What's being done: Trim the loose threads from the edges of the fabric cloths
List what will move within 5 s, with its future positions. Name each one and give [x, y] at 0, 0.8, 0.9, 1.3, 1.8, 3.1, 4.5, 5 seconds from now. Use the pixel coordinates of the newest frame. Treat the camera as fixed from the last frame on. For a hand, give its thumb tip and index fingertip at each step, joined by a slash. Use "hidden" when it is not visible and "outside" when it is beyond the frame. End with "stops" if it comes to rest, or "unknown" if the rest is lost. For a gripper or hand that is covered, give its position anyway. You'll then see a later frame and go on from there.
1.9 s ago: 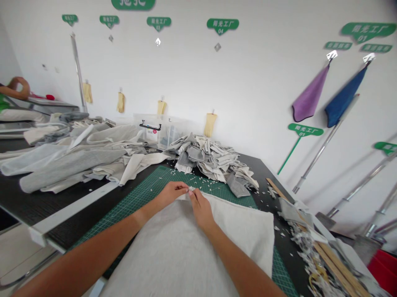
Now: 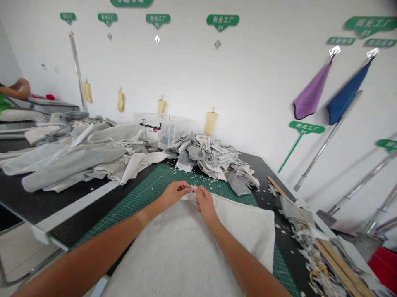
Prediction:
off-white fabric cloth: [191, 250] [191, 251] [191, 251] [191, 250] [191, 250] [191, 243] [203, 240] [204, 239]
small blue thread snips: [195, 188] [201, 193] [201, 193] [200, 193] [199, 193] [206, 190] [273, 206] [283, 202]
left hand: [192, 189]/[192, 191] [191, 188]/[192, 190] [191, 188]/[192, 190] [192, 189]/[192, 190] [192, 189]/[191, 190] [171, 171]/[170, 172] unknown
right hand: [196, 187]/[194, 194] [193, 190]/[194, 194] [193, 190]/[193, 194] [193, 190]/[193, 194] [192, 192]/[192, 195] [205, 191]/[203, 189] [269, 210]/[281, 219] [276, 204]/[290, 215]

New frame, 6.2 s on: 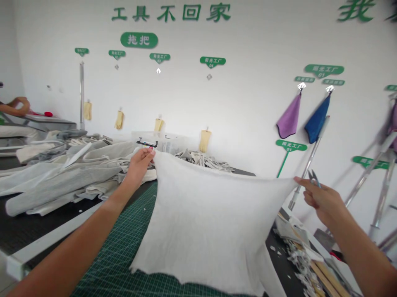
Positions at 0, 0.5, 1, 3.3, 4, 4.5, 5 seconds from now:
off-white fabric cloth: [208, 227] [212, 162] [213, 224] [116, 167] stops
small blue thread snips: [315, 179] outside [343, 132] [244, 192] [235, 201] [233, 203] [231, 206]
left hand: [156, 153]/[155, 154] [128, 92]/[125, 91] [161, 112]/[162, 115] [119, 183]/[117, 180] [182, 192]/[184, 187] [181, 195]/[183, 190] [190, 189]/[192, 183]
right hand: [295, 181]/[301, 184] [366, 124]/[373, 132] [313, 140]/[335, 150] [239, 195]/[238, 197] [230, 201]/[231, 207] [233, 205]/[235, 211] [227, 205]/[228, 209]

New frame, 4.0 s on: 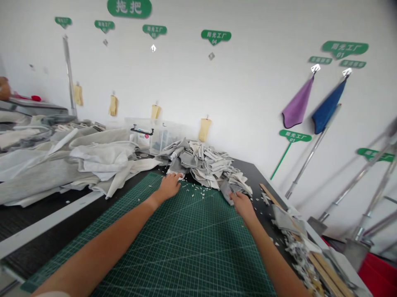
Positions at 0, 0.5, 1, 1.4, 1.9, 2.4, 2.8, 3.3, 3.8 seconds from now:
gray cloth with white hem: [188, 159] [188, 159] [188, 159] [188, 159] [187, 157] [187, 157] [187, 153] [195, 143] [203, 226]
small blue thread snips: [235, 193] [232, 196] [230, 198] [228, 199] [228, 200] [228, 200] [227, 200] hidden hidden
left hand: [179, 183]/[181, 178] [177, 186]/[180, 181] [188, 180]/[190, 174] [198, 177]/[197, 169] [198, 170]/[197, 165] [193, 167]/[192, 164] [192, 157]/[193, 156] [187, 117]/[189, 114] [198, 166]/[200, 169]

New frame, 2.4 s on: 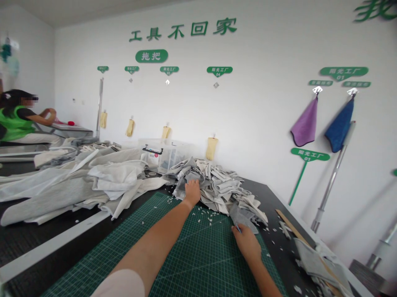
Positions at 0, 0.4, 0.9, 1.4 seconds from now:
gray cloth with white hem: [193, 177] [193, 173] [200, 164] [207, 261]
left hand: [199, 188]/[199, 184] [198, 177]/[199, 176] [193, 140]/[194, 137] [203, 189]/[205, 191]

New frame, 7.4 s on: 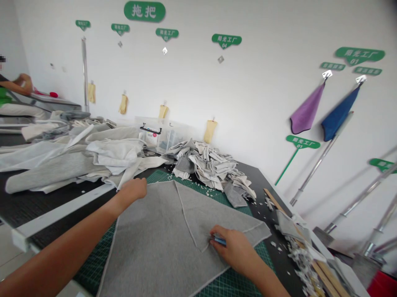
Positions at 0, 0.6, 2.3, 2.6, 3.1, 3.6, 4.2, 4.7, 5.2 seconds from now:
gray cloth with white hem: [174, 239] [179, 233] [185, 247] [184, 247] [177, 245] [170, 258] [170, 253] stops
small blue thread snips: [217, 240] [272, 208] [262, 229] [246, 218] hidden hidden hidden hidden hidden
left hand: [143, 188]/[144, 185] [148, 161]/[149, 160] [158, 183]/[160, 178] [157, 179]/[156, 180] [163, 178]/[162, 183] [164, 182]/[165, 185] stops
right hand: [216, 242]/[211, 237] [264, 205]/[261, 204] [256, 227]/[256, 229] [239, 215]/[240, 225] [173, 177]/[172, 186] [169, 183]/[169, 190] [167, 184]/[168, 190] stops

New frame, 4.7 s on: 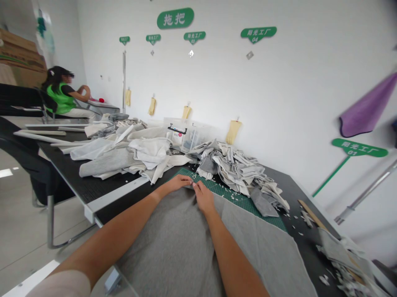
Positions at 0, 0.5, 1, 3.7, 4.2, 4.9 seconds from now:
gray cloth with white hem: [200, 247] [200, 249] [201, 249] hidden [239, 237] [220, 251]
small blue thread snips: hidden hidden hidden hidden [334, 191] [236, 193]

